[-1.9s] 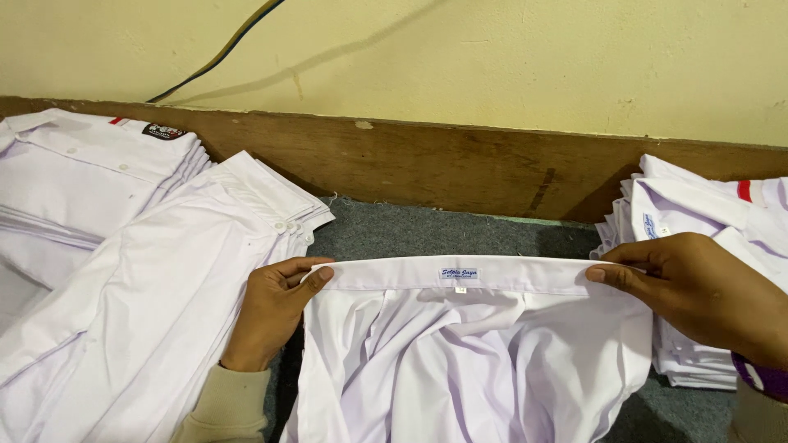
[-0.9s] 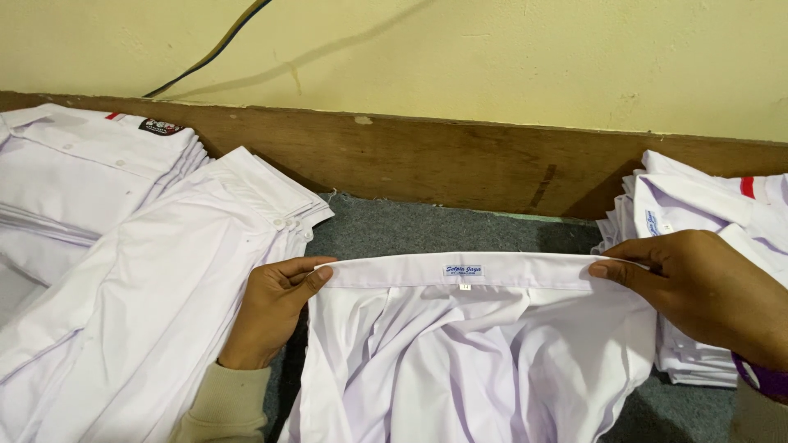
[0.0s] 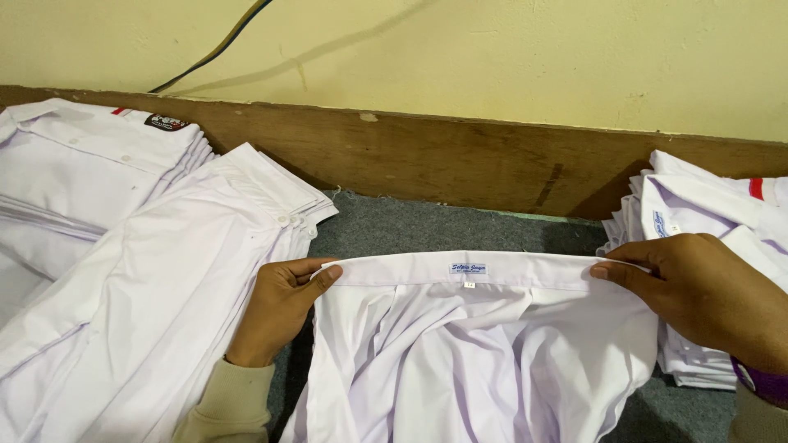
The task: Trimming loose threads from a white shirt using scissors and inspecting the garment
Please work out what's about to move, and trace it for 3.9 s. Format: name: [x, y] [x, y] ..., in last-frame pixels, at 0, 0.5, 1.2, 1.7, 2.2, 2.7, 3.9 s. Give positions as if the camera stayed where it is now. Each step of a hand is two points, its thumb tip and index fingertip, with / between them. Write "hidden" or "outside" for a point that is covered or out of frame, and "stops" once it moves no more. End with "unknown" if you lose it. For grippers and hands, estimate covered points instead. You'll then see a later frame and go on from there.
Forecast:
white collared shirt: [475, 348] [475, 349] [479, 348] [486, 348] [486, 347] [462, 347] [458, 377]
left hand: [339, 271]/[346, 263] [337, 268]/[343, 259] [334, 266]/[336, 258] [331, 266]/[336, 260] [334, 266]/[342, 261] [339, 264]/[337, 258] [440, 341]/[432, 301]
right hand: [599, 269]/[601, 283] [598, 270]/[599, 275] [616, 265]/[607, 267] [635, 261]/[628, 263] [636, 255]/[621, 261] [578, 256]/[575, 255] [497, 342]/[515, 315]

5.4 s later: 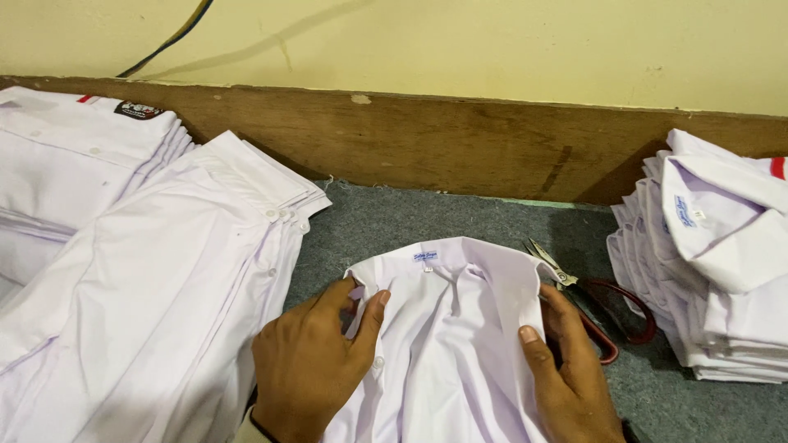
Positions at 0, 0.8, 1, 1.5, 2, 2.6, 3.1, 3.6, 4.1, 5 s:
white collared shirt: [446, 351] [462, 361] [464, 361] [461, 362] [465, 363] [465, 367] [461, 366] [454, 362] [469, 353] [461, 361]
left hand: [381, 300]/[357, 297] [469, 370]/[471, 337] [469, 361]/[469, 343] [469, 365]/[457, 351] [463, 366]/[459, 344] [474, 379]/[464, 344] [469, 378]/[469, 347] [465, 367]/[462, 351] [456, 375]/[462, 359] [464, 370]/[466, 352]
right hand: [528, 331]/[536, 282] [491, 388]/[485, 337] [484, 385]/[477, 345] [483, 376]/[472, 358] [488, 368]/[492, 374] [483, 374]/[474, 386] [476, 384]/[467, 357] [470, 391]/[464, 359] [496, 355]/[503, 343] [478, 379]/[479, 358]

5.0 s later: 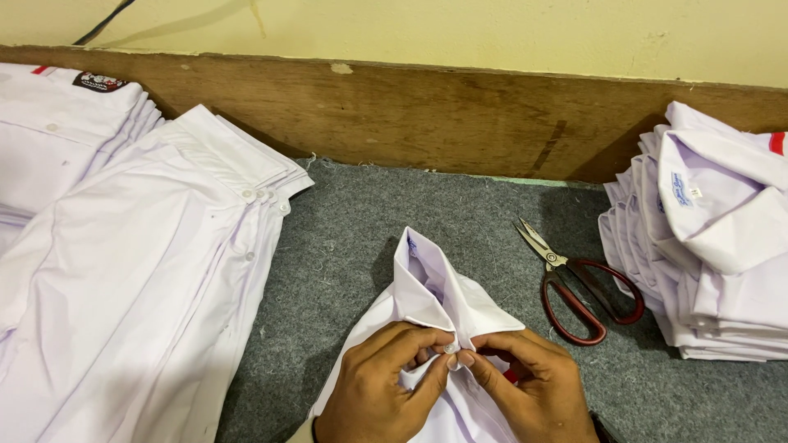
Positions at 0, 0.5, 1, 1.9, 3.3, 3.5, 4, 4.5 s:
left hand: [448, 357]/[450, 339] [455, 359]/[457, 345] [451, 354]/[451, 345] [451, 361]/[454, 350] [454, 365]/[466, 354] [451, 359]/[461, 348] [443, 355]/[454, 344] [445, 361]/[452, 343]
right hand: [464, 363]/[465, 343] [469, 366]/[475, 348] [465, 363]/[468, 346] [470, 377]/[471, 360] [464, 376]/[473, 337] [463, 370]/[471, 345] [463, 365]/[465, 337] [472, 359]/[473, 338]

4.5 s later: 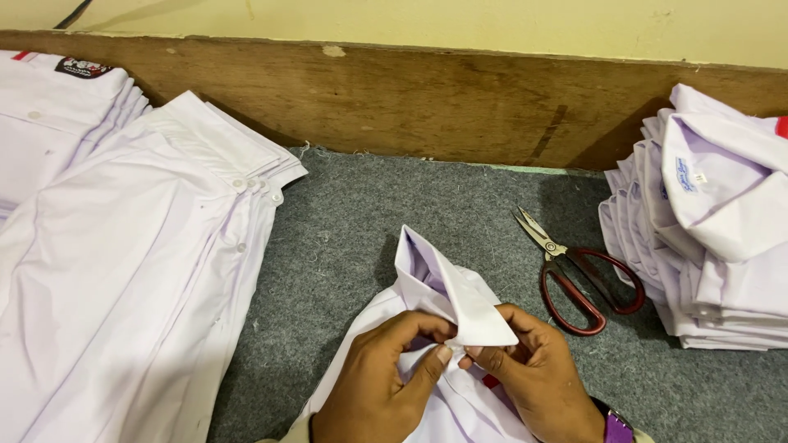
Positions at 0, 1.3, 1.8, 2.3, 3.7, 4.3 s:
white collared shirt: [443, 347] [443, 347] [444, 345] [437, 349] [452, 357] [453, 367]
left hand: [445, 350]/[451, 331] [452, 354]/[453, 362] [451, 355]/[451, 356] [405, 328]/[413, 310] [458, 400]/[447, 386] [456, 408]/[434, 397]
right hand: [472, 348]/[472, 327] [453, 372]/[462, 341] [457, 368]/[466, 336] [466, 361]/[472, 334] [480, 399]/[476, 383] [465, 404]/[462, 391]

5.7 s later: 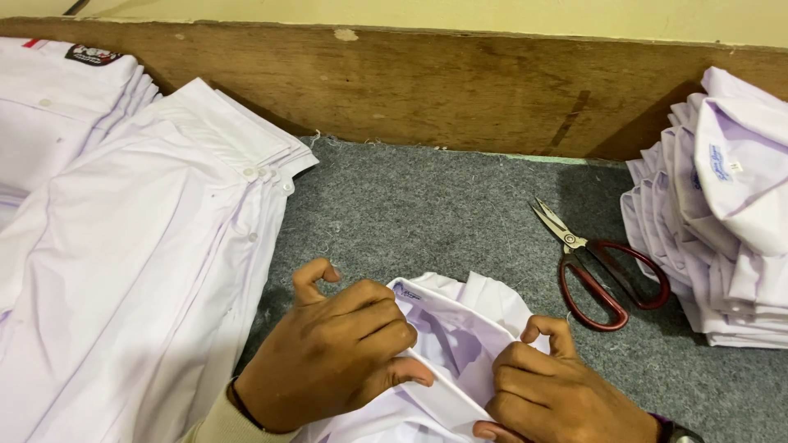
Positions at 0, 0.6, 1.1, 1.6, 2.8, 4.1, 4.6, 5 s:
white collared shirt: [443, 369] [442, 370] [448, 369] [442, 368] [452, 373] [430, 365] [429, 380] [431, 378]
left hand: [437, 376]/[393, 353] [399, 338]/[412, 315] [381, 323]/[411, 306] [384, 336]/[425, 309] [395, 319]/[408, 312] [372, 302]/[394, 293] [390, 332]/[370, 316] [389, 331]/[377, 317]
right hand: [472, 424]/[516, 420] [509, 429]/[492, 419] [465, 418]/[478, 428] [468, 422]/[466, 415] [474, 432]/[457, 428] [485, 391]/[492, 373] [536, 384]/[521, 368] [542, 374]/[528, 347]

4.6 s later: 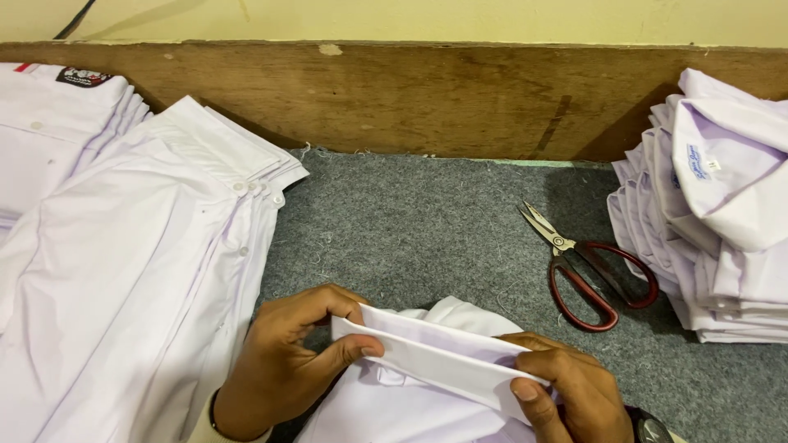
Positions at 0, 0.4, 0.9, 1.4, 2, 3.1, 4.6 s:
white collared shirt: [419, 388] [421, 386] [427, 385] [426, 388] [434, 393] [430, 389] [408, 381]
left hand: [380, 341]/[359, 326] [378, 340]/[365, 326] [402, 347]/[396, 328] [419, 360]/[409, 341] [415, 355]/[422, 348] [417, 361]/[412, 336] [359, 306]/[358, 293]
right hand: [524, 388]/[512, 373] [532, 377]/[518, 351] [494, 370]/[487, 335] [477, 387]/[475, 350] [474, 388]/[498, 378] [478, 401]/[482, 371] [488, 393]/[489, 364]

